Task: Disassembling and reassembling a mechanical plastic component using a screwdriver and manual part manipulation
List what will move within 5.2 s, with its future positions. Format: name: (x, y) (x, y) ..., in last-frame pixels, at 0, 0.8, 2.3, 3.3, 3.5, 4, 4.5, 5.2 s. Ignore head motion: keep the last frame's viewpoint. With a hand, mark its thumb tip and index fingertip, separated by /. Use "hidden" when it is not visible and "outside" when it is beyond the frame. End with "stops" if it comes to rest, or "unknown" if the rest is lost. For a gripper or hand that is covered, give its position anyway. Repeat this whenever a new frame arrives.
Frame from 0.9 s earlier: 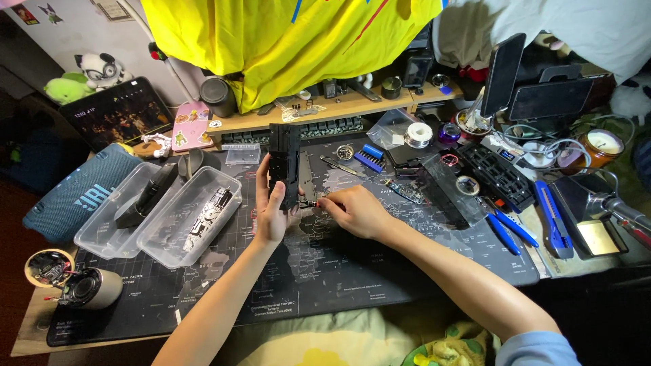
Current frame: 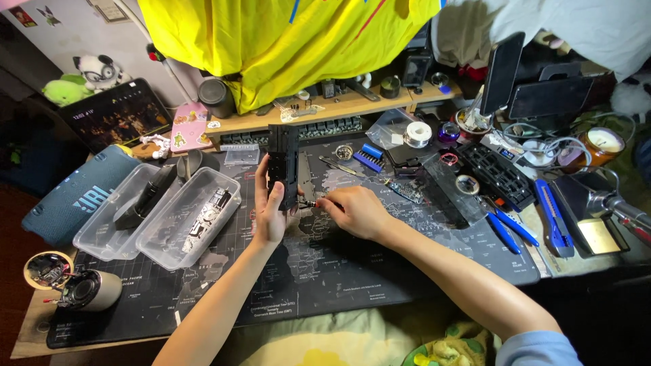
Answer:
black rectangular plastic speaker module: (283, 167) (282, 167) (277, 165) (279, 166) (267, 161) (294, 171) (297, 172) (306, 168)
red and black screwdriver: (321, 204) (319, 203) (319, 203) (323, 201) (326, 189) (328, 179) (329, 179) (353, 171)
left hand: (276, 180)/(269, 150) (275, 180)/(266, 151) (277, 182)/(266, 152) (275, 183)/(265, 149) (264, 179)/(255, 147) (291, 188)/(281, 156) (300, 192)/(282, 158) (316, 198)/(286, 153)
right hand: (321, 204)/(327, 207) (314, 208)/(317, 201) (319, 202)/(325, 205) (319, 206)/(322, 198) (326, 194)/(321, 181) (314, 206)/(314, 197) (315, 206)/(314, 200) (368, 139)/(335, 149)

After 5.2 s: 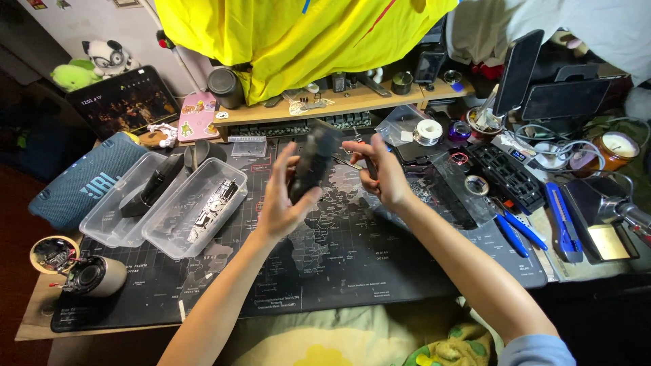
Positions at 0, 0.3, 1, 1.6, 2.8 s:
black rectangular plastic speaker module: (314, 163) (334, 179) (296, 195) (301, 206) (285, 192)
red and black screwdriver: (362, 168) (358, 169) (348, 171) (334, 178) (330, 192)
left hand: (324, 193)/(295, 147) (327, 198)/(304, 146) (283, 164)/(297, 149) (298, 169)/(312, 158) (301, 193)/(295, 158)
right hand: (379, 135)/(344, 145) (370, 137)/(332, 159) (340, 180)/(336, 160) (331, 184)/(326, 173) (332, 186)/(332, 210)

